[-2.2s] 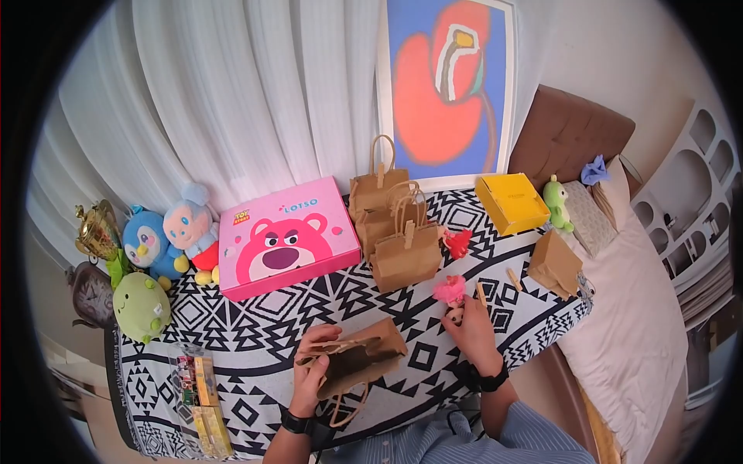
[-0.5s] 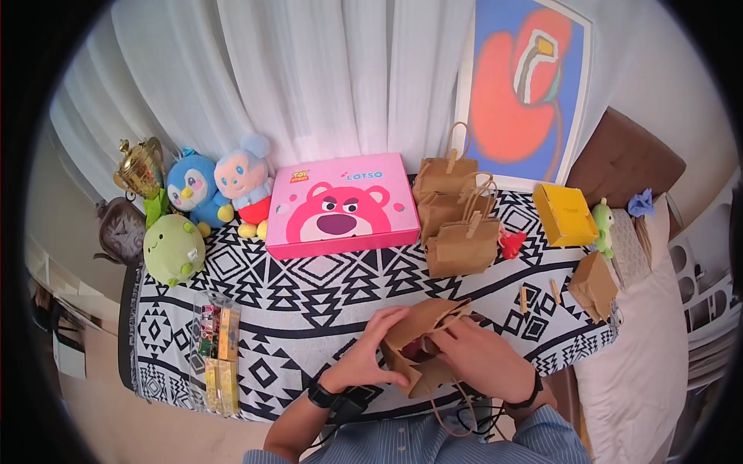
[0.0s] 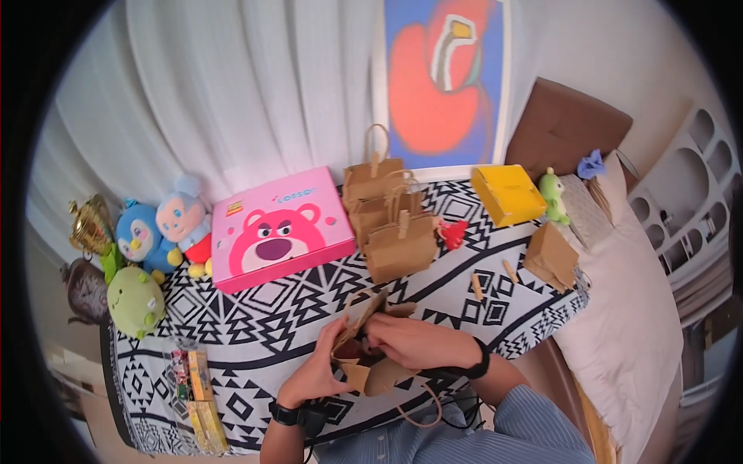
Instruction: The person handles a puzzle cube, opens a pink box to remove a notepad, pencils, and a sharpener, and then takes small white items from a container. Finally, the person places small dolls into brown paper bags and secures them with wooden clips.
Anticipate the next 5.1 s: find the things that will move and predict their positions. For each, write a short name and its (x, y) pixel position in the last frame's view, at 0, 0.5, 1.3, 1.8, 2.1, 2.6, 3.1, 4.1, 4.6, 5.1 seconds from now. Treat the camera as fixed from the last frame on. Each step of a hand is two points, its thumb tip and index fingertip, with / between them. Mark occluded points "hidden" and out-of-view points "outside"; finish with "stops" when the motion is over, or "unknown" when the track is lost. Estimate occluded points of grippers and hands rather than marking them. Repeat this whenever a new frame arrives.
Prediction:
left hand: (359, 387)/(346, 318) (357, 386)/(349, 321) (359, 382)/(351, 323) (362, 379)/(355, 325) (356, 375)/(353, 322) stops
right hand: (386, 351)/(380, 342) (381, 339)/(369, 330) (376, 340)/(365, 331) (380, 340)/(366, 332) (385, 340)/(371, 333) (380, 341)/(375, 335) (380, 342)/(373, 335) (381, 345)/(363, 339) stops

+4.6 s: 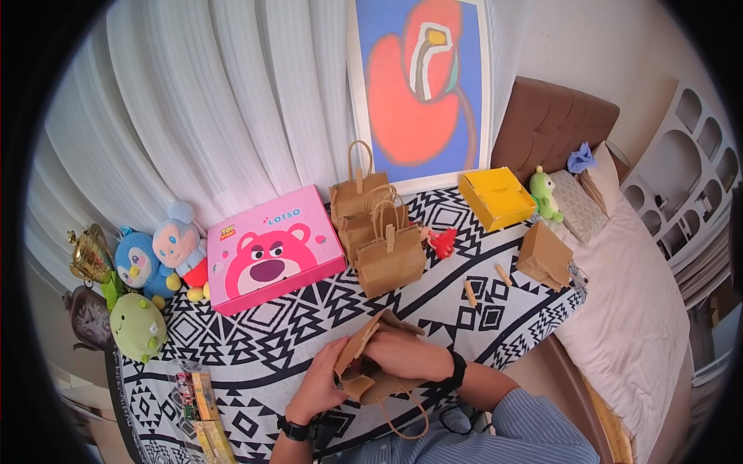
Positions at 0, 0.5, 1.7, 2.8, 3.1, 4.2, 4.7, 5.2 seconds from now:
right hand: (374, 358)/(358, 351) (374, 358)/(359, 352) (369, 360)/(357, 348) (362, 367)/(355, 355) (362, 366)/(355, 355) (366, 369)/(358, 362) (384, 365)/(376, 353) (373, 364)/(364, 355)

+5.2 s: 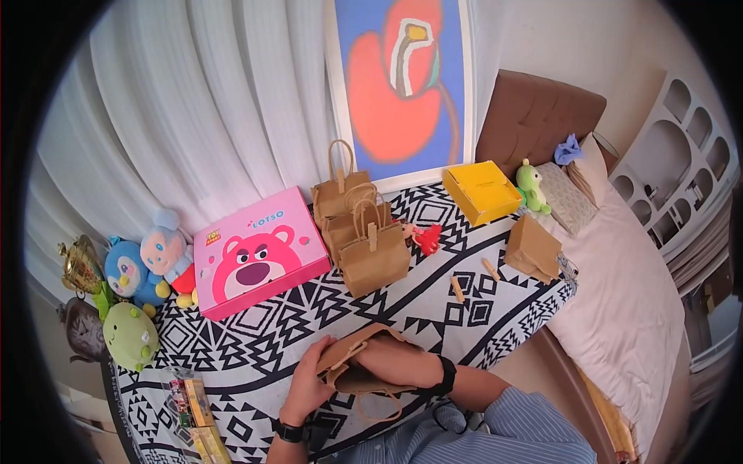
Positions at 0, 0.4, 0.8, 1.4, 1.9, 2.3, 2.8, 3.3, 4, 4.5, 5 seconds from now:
brown paper bag: (362, 361) (362, 360) (363, 361) (354, 356) (345, 366) (342, 367) (345, 378) (345, 377) (346, 378) (341, 367) (341, 365)
wooden clip: (457, 289) (457, 289) (457, 289) (457, 289) (457, 289) (457, 289) (457, 289) (457, 289) (457, 289) (443, 291) (429, 292)
left hand: (344, 376)/(329, 339) (343, 375)/(330, 339) (345, 379)/(334, 341) (343, 374)/(336, 358) (325, 365)/(325, 360) (319, 364)/(317, 358) (330, 375)/(325, 365) (328, 374)/(325, 363) (325, 372)/(325, 368) (318, 366)/(316, 362) (321, 367)/(318, 363)
right hand: (361, 364)/(352, 356) (360, 365)/(350, 355) (362, 369)/(352, 359) (378, 363)/(369, 343) (357, 356)/(354, 342) (351, 353)/(349, 343) (350, 369)/(347, 355) (350, 367)/(347, 353) (353, 367)/(348, 356) (444, 289)/(455, 272) (426, 282)/(421, 285)

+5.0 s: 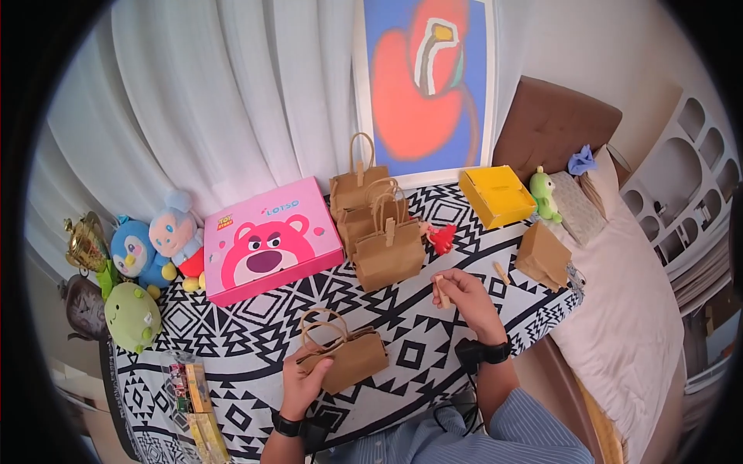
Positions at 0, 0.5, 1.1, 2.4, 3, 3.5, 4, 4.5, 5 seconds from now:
brown paper bag: (349, 358) (346, 361) (347, 371) (338, 370) (373, 356) (477, 192) (427, 189) stops
wooden clip: (442, 291) (374, 351) (329, 359) (338, 347) (365, 346) (471, 171) (449, 169) (429, 168) (429, 168)
left hand: (329, 360)/(326, 356) (333, 360)/(329, 354) (340, 368)/(337, 358) (339, 364)/(333, 356) (357, 370)/(355, 356) (354, 359)/(356, 350) (351, 358)/(352, 351) (354, 360)/(354, 352) (320, 352)/(314, 338)
right hand: (440, 281)/(434, 284) (395, 346)/(385, 332) (352, 360)/(345, 351) (347, 358)/(332, 334) (397, 336)/(394, 324) (495, 176)/(496, 179) (447, 173)/(441, 166) (450, 218)/(452, 215) (438, 257)/(447, 243)

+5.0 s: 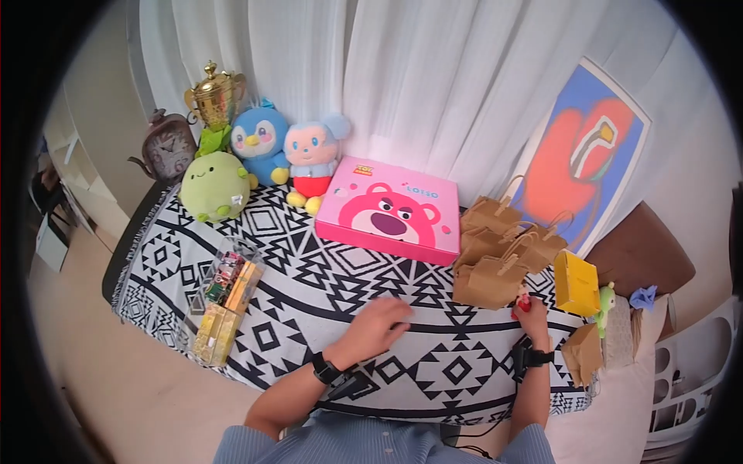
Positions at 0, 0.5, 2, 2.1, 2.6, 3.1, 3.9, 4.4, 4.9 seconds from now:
doll in red dress: (524, 302) (524, 302) (473, 348) (445, 366) (418, 319) (420, 324) (398, 299) (406, 305) (448, 314)
clear plastic package of small items: (225, 306) (229, 293) (272, 249) stops
brown paper bag: (583, 354) (583, 354) (583, 354) (583, 354) (583, 354) (583, 354) (582, 352) (609, 343) (418, 331)
left hand: (403, 325)/(408, 311) (241, 322)/(199, 279) (431, 359)/(437, 334) (435, 359)/(440, 337) (409, 335)/(411, 314) (410, 337)/(415, 318) (387, 310)/(386, 293) (399, 315)/(395, 292) (406, 359)/(372, 305)
right hand: (515, 307)/(526, 300) (516, 309)/(526, 300) (471, 366)/(474, 354) (440, 377)/(444, 362) (537, 344)/(551, 335) (539, 351)/(544, 341) (590, 372)/(590, 383) (616, 364)/(612, 364) (414, 376)/(415, 364)

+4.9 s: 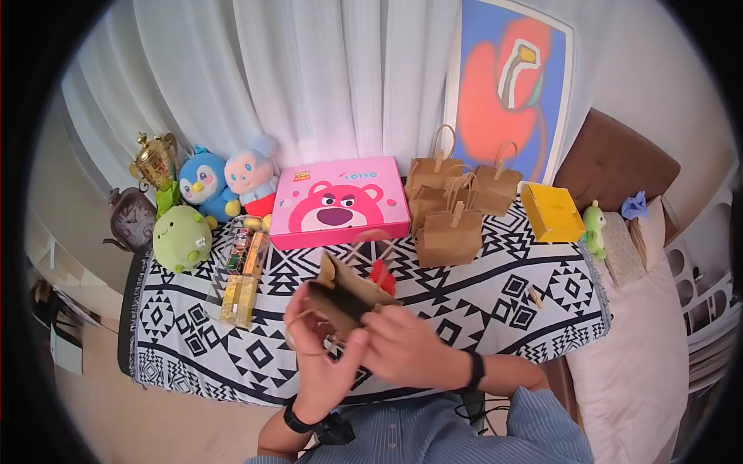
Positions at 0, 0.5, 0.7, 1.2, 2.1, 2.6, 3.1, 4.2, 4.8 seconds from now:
doll in red dress: (382, 278) (382, 278) (401, 275) (469, 263) (360, 306) (352, 315) (345, 324) hidden hidden
wooden clip: (536, 298) (536, 298) (536, 298) (536, 298) (536, 298) (536, 298) (536, 298) (531, 294) (418, 311)
brown paper bag: (348, 302) (319, 331) (330, 323) (362, 306) (365, 322) (359, 321) (343, 321) (402, 312) (394, 323)
left hand: (356, 333)/(306, 291) (294, 324)/(281, 293) (305, 317)/(296, 285) (336, 300)/(332, 277) (337, 318)/(324, 284) (333, 333)/(322, 296) (318, 338)/(293, 290) (378, 300)/(375, 294) (386, 310)/(385, 304)
right hand: (372, 348)/(367, 336) (358, 299)/(351, 278) (366, 300)/(352, 272) (444, 285)/(458, 218) (358, 333)/(356, 279) (353, 331)/(353, 326) (416, 345)/(418, 299) (530, 295)/(536, 290) (426, 320)/(425, 306)

